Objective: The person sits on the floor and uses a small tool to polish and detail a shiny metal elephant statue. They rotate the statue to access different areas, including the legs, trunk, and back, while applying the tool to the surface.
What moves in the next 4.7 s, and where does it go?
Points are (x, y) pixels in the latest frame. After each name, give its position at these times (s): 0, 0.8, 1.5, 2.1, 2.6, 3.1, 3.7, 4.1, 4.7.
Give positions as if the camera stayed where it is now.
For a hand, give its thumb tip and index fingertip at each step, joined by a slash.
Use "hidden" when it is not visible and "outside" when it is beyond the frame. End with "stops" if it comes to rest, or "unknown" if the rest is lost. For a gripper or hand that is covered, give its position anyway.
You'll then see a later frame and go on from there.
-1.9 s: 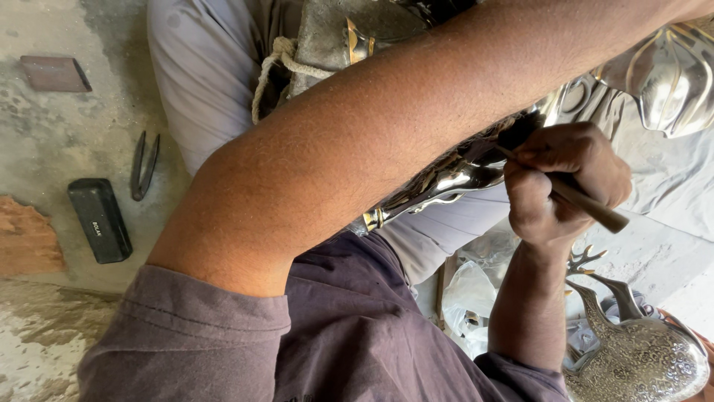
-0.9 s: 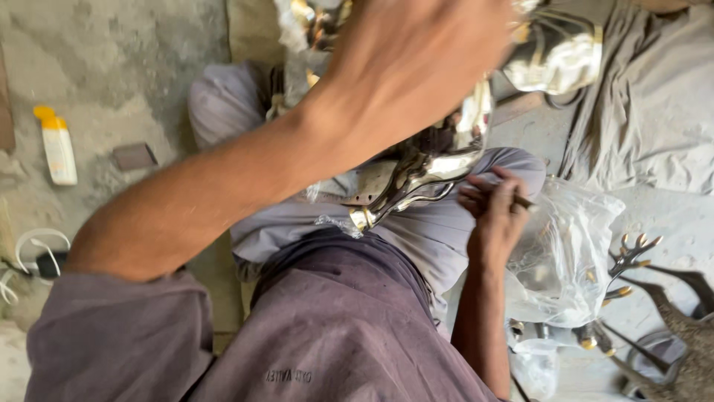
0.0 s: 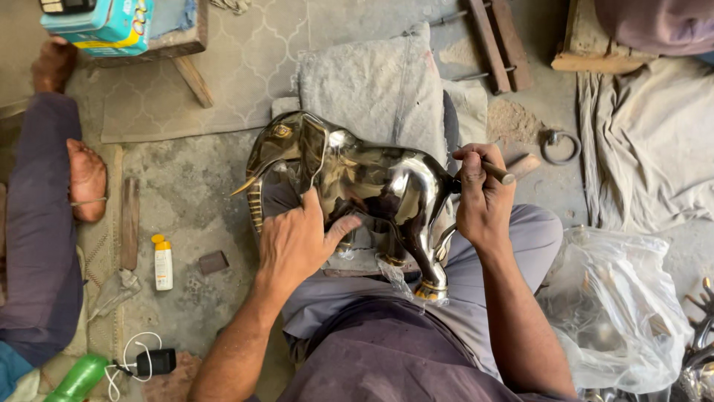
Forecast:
shiny metal elephant statue: (359, 179) (333, 203) (315, 220) (317, 217) (322, 216) (338, 190) (345, 184) (347, 182) (351, 181)
wooden-handled metal detailing tool: (486, 168) (524, 213) (503, 202) (504, 193) (508, 199) (509, 227) (493, 228) (488, 236) (480, 251)
left hand: (358, 222)/(310, 196) (342, 238)/(290, 232) (331, 236)/(285, 233) (337, 236)/(286, 229) (339, 242)/(289, 236) (349, 228)/(300, 217) (355, 229)/(305, 213) (358, 228)/(306, 213) (361, 229)/(307, 209)
right hand: (473, 153)/(459, 156) (493, 210)/(497, 205) (470, 197)/(484, 197) (464, 191)/(482, 182) (472, 197)/(488, 194) (474, 213)/(483, 212) (467, 210)/(476, 211) (463, 216)/(475, 221) (456, 225)/(467, 235)

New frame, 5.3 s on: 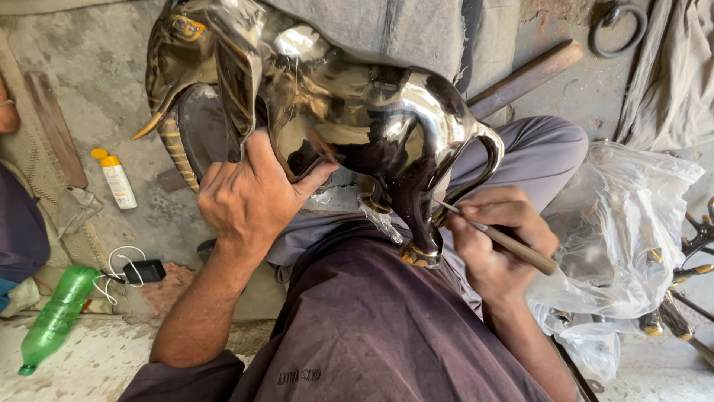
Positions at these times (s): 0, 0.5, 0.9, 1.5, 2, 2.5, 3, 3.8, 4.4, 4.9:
shiny metal elephant statue: (318, 103) (324, 101) (328, 104) (335, 103) (340, 113) (341, 117) (342, 122) (346, 130) (347, 133) (338, 130)
wooden-handled metal detailing tool: (494, 236) (490, 230) (496, 234) (497, 244) (499, 256) (502, 250) (511, 250) (466, 221) (458, 205) (459, 222)
left hand: (341, 171)/(261, 141) (340, 172)/(260, 139) (338, 172)/(262, 139) (339, 174)/(262, 130) (337, 173)/(264, 131) (339, 170)/(263, 134) (344, 169)/(265, 135) (352, 157)/(277, 140) (341, 161)/(269, 127) (345, 148)/(263, 140)
right hand: (461, 210)/(475, 212) (461, 210)/(477, 212) (455, 215)/(476, 219) (458, 235)/(474, 235) (465, 250)/(478, 244) (469, 237)/(483, 235) (472, 249)/(486, 250) (431, 203)/(450, 198) (422, 177)/(449, 183) (425, 187)/(445, 197)

